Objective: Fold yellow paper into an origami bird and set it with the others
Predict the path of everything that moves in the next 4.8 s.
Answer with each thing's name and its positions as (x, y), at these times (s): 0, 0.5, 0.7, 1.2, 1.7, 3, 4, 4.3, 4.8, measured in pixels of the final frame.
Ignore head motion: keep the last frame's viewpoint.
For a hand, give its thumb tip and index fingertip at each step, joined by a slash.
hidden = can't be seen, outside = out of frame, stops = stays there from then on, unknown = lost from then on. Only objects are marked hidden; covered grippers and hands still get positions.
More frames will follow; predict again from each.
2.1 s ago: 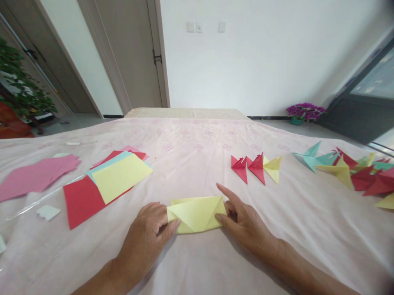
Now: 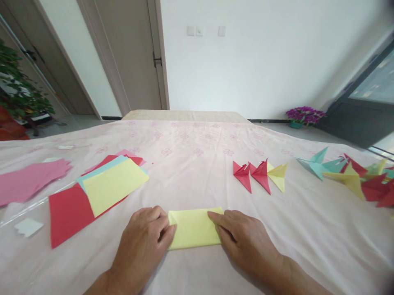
creased yellow origami paper: (195, 229) (195, 228) (194, 228) (195, 227) (195, 225) (200, 229) (181, 264) (180, 257) (185, 259)
left hand: (173, 224)/(165, 237) (172, 223)/(167, 236) (171, 222)/(165, 237) (168, 224)/(164, 234) (173, 254)/(189, 247) (174, 249)/(182, 216) (174, 239)/(182, 247) (176, 234)/(184, 236) (185, 246)/(199, 233)
right hand: (221, 226)/(209, 221) (220, 225)/(209, 220) (220, 225)/(209, 221) (221, 226)/(213, 218) (213, 247)/(200, 242) (230, 218)/(219, 198) (239, 241)/(218, 240) (223, 262)/(210, 263) (219, 272)/(203, 270)

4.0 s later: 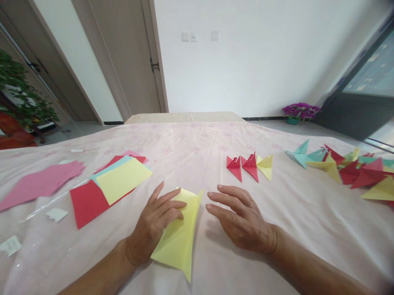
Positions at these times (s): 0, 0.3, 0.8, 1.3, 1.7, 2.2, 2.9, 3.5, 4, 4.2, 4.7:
creased yellow origami paper: (180, 231) (180, 228) (184, 229) (193, 230) (194, 223) (193, 208) (190, 207) (190, 207) (190, 207) (190, 207) (194, 205)
left hand: (175, 214)/(181, 220) (177, 212)/(183, 214) (184, 221)/(195, 211) (182, 224)/(188, 228) (176, 227)/(183, 225) (177, 216)/(176, 215) (173, 207)/(169, 216) (172, 205)/(169, 215) (171, 204)/(169, 215) (171, 204)/(168, 215) (177, 214)/(190, 208)
right hand: (225, 214)/(207, 210) (213, 228)/(203, 229) (209, 233)/(197, 234) (209, 234)/(197, 234) (219, 227)/(209, 226) (214, 205)/(209, 185) (209, 202)/(202, 201) (209, 201)/(201, 202) (208, 201)/(202, 202) (208, 201)/(202, 202) (208, 202)/(207, 203)

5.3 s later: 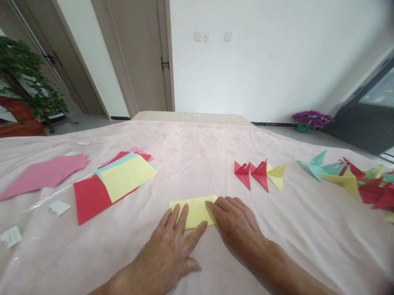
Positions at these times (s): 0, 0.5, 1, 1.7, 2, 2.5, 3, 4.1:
left hand: (193, 266)/(206, 222) (195, 272)/(207, 223) (192, 275)/(203, 221) (195, 285)/(199, 226) (197, 289)/(198, 223) (198, 285)/(198, 221) (183, 228)/(192, 210) (190, 248)/(201, 221)
right hand: (213, 214)/(210, 213) (206, 219)/(206, 212) (205, 218)/(205, 208) stops

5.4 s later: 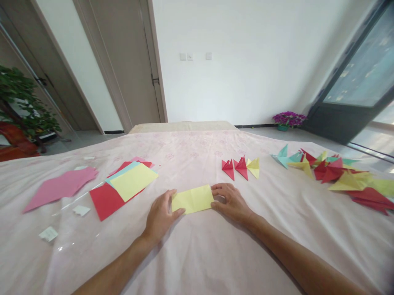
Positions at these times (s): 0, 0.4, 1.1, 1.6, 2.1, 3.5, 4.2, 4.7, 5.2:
creased yellow origami paper: (193, 200) (196, 190) (191, 206) (193, 200) (197, 196) (182, 210) (187, 209) (187, 211) (192, 209)
left hand: (182, 208)/(176, 191) (183, 207)/(184, 196) (179, 207)/(179, 194) (179, 208)/(182, 198) (181, 205)/(180, 206) (161, 210)/(174, 197) (175, 220)/(183, 208) (174, 219)/(180, 214) (177, 228)/(183, 214)
right hand: (214, 204)/(211, 197) (216, 191)/(218, 194) (204, 205)/(203, 192) (209, 200)/(205, 195) (211, 200)/(207, 192) (192, 223)/(183, 217) (206, 216)/(194, 212) (208, 217)/(194, 212) (212, 211)/(203, 213)

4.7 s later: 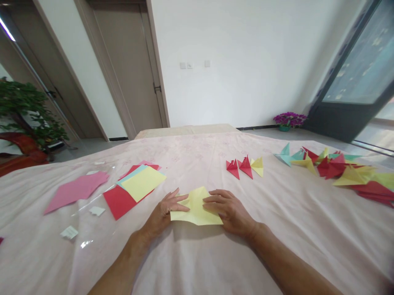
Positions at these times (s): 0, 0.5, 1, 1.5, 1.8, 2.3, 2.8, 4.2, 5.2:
creased yellow origami paper: (196, 207) (201, 205) (198, 200) (195, 200) (196, 200) (196, 200) (195, 201) (201, 215) (198, 200)
left hand: (184, 216)/(190, 211) (188, 224)/(193, 210) (189, 217)/(190, 216) (184, 212)/(181, 217) (183, 212)/(189, 197) (182, 220)/(192, 216) (180, 224)/(178, 218) (178, 214)/(189, 213) (184, 205)/(179, 212)
right hand: (216, 213)/(203, 208) (220, 207)/(211, 209) (216, 205)/(209, 205) (211, 195)/(208, 188) (209, 196)/(206, 189) (206, 206)/(206, 187) (216, 198)/(212, 192) (224, 209)/(209, 208) (218, 202)/(223, 207)

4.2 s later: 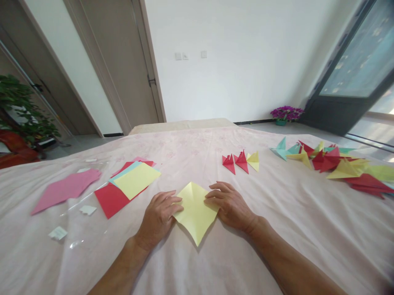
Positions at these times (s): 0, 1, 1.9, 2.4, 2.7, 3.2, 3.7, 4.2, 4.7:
creased yellow origami paper: (195, 211) (192, 196) (194, 196) (191, 197) (193, 198) (191, 199) (192, 199) (191, 201) (194, 211)
left hand: (172, 211)/(183, 210) (178, 202)/(173, 209) (185, 214)/(194, 208) (181, 220)/(190, 209) (164, 219)/(169, 216) (183, 209)/(178, 183) (176, 207)/(183, 210) (168, 192)/(176, 191) (181, 201)/(182, 185)
right hand: (219, 205)/(204, 204) (213, 198)/(218, 203) (212, 199)/(210, 198) (206, 205)/(205, 198) (217, 203)/(212, 195) (211, 205)/(209, 206) (215, 210)/(201, 206) (203, 214)/(203, 221) (198, 207)/(196, 192)

